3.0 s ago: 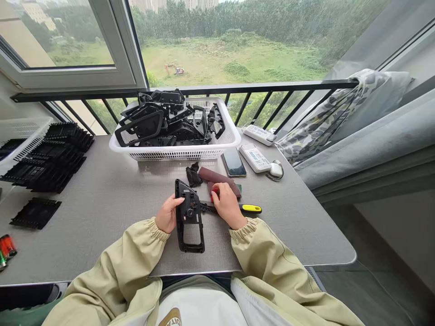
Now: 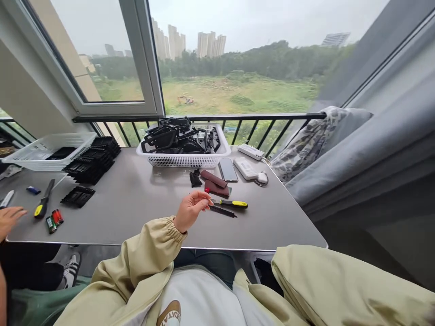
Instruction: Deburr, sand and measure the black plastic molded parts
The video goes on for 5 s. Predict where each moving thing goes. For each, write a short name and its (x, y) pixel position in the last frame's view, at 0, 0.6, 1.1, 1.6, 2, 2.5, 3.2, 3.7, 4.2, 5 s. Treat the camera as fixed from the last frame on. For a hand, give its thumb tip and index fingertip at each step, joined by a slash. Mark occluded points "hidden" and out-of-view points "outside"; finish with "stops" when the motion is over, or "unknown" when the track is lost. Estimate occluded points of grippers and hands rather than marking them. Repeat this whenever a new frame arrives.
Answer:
black plastic molded handle bezel: hidden hidden hidden hidden hidden (191, 144) (184, 176) (178, 189) (178, 190) (186, 192)
black vernier caliper: (219, 210) (219, 210) (219, 210) (219, 210) (219, 210) (219, 210) (219, 210) (200, 202) (211, 186) (198, 197)
left hand: (212, 200)/(211, 199) (207, 199)/(206, 198) (207, 193)/(206, 194) (193, 158)/(196, 154) (196, 154)/(194, 153) (178, 139)/(177, 138) (171, 173)/(181, 166) (170, 176)/(182, 176) (172, 177)/(183, 176) (179, 183)/(191, 186)

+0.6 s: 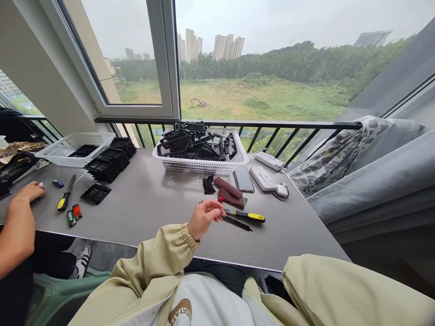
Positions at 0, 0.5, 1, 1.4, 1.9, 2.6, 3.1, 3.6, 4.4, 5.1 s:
black plastic molded handle bezel: hidden hidden hidden hidden (207, 150) (200, 183) (191, 195) (191, 195) (199, 198) (199, 199)
black vernier caliper: (232, 221) (232, 221) (232, 221) (232, 221) (232, 221) (232, 221) (214, 210) (226, 194) (212, 205) (214, 208)
left hand: (224, 210)/(222, 209) (224, 204)/(222, 204) (208, 164)/(211, 161) (211, 160)/(208, 158) (193, 144)/(192, 143) (187, 180)/(198, 173) (184, 181)/(196, 182) (186, 182)/(196, 182) (192, 189)/(204, 192) (192, 189)/(205, 191)

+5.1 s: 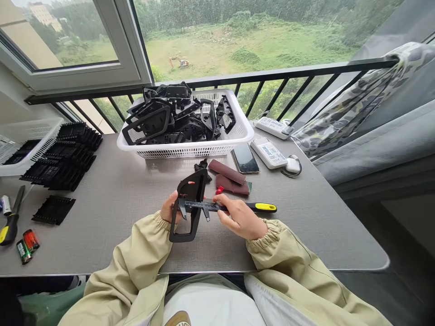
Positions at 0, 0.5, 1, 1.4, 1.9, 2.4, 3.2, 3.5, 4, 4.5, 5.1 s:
black plastic molded handle bezel: (189, 199) (190, 201) (188, 198) (188, 197) (188, 198) (187, 198) (180, 196) (181, 196) (181, 197) (182, 201) (182, 203)
black vernier caliper: (211, 206) (209, 207) (210, 204) (211, 203) (211, 205) (211, 205) (207, 221) (207, 222) (207, 222) (216, 200) (217, 198)
left hand: (177, 189)/(196, 185) (178, 191)/(196, 186) (176, 188)/(195, 183) (174, 188)/(195, 184) (175, 188)/(195, 184) (176, 187)/(194, 184) (166, 178)/(183, 175) (168, 179)/(184, 175) (169, 179)/(184, 178) (172, 179)/(188, 181) (175, 181)/(193, 181)
right hand: (217, 209)/(211, 204) (214, 208)/(205, 197) (214, 215)/(205, 201) (217, 210)/(211, 201) (217, 212)/(210, 202) (217, 212)/(208, 200) (208, 232)/(221, 227) (209, 228)/(220, 228) (210, 229)/(204, 219) (215, 207)/(211, 193) (216, 205)/(214, 191)

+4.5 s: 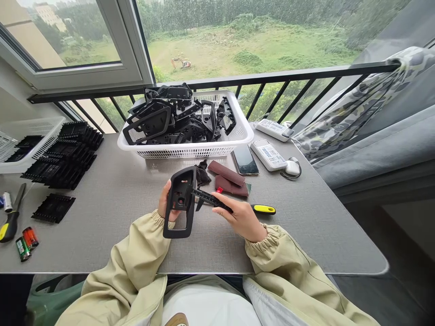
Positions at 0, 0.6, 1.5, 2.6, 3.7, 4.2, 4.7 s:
black plastic molded handle bezel: (181, 201) (182, 204) (181, 204) (171, 189) (170, 183) (181, 186) (181, 189)
black vernier caliper: (214, 201) (215, 199) (215, 199) (214, 198) (222, 191) (218, 198) (220, 194)
left hand: (172, 179)/(187, 182) (175, 181)/(192, 181) (176, 181)/(192, 182) (149, 182)/(158, 171) (165, 183)/(156, 173) (173, 189)/(177, 173) unknown
right hand: (214, 208)/(210, 194) (215, 206)/(213, 192) (214, 206)/(211, 192) (214, 206)/(211, 188) (219, 200)/(218, 185) (215, 204)/(212, 189) (216, 199)/(216, 184)

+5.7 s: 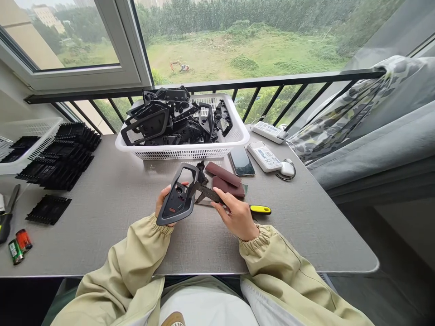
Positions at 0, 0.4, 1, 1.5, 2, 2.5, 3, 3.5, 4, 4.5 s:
black plastic molded handle bezel: (179, 195) (180, 196) (176, 189) (172, 187) (160, 183) (182, 189) (202, 213) (191, 230) (185, 221) (183, 224)
black vernier caliper: (214, 196) (214, 198) (220, 195) (216, 198) (215, 198) (213, 214) stops
left hand: (171, 184)/(187, 183) (174, 184)/(190, 185) (172, 187)/(170, 175) (170, 187)/(165, 176) (154, 181)/(158, 180) (167, 180)/(181, 185) (183, 193)/(185, 184) (183, 191)/(183, 190) (182, 189)/(181, 188) (179, 191)/(177, 191)
right hand: (214, 202)/(211, 187) (213, 205)/(211, 188) (217, 200)/(216, 187) (214, 205)/(212, 188) (212, 202)/(211, 190) (211, 205)/(207, 187) (209, 205)/(205, 194) (212, 202)/(211, 202) (213, 204)/(207, 201) (212, 203)/(207, 198)

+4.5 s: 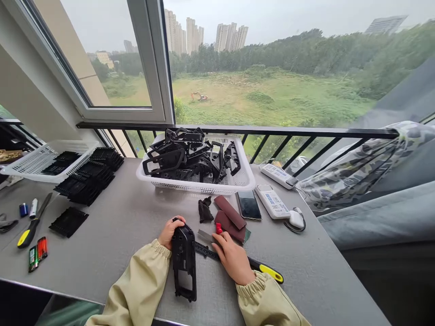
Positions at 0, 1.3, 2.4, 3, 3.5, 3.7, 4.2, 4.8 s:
black plastic molded handle bezel: (184, 260) (198, 229) (197, 228) (201, 223) (212, 216) (209, 220) stops
metal file with yellow and black handle: (247, 259) (249, 230) (247, 230) (249, 228) (248, 225) (245, 224) (248, 233) (252, 235)
left hand: (184, 224)/(183, 222) (193, 186)/(198, 196) (198, 191)/(198, 199) (199, 193)/(200, 195) (208, 209)/(209, 198) (206, 204)/(205, 201) (212, 213)/(210, 196) (212, 214)/(210, 197)
right hand: (215, 242)/(211, 234) (216, 209)/(209, 199) (222, 213)/(216, 200) (227, 210)/(218, 198) (229, 207)/(219, 196) (229, 209)/(218, 203) (223, 214)/(213, 212) (225, 216)/(215, 215)

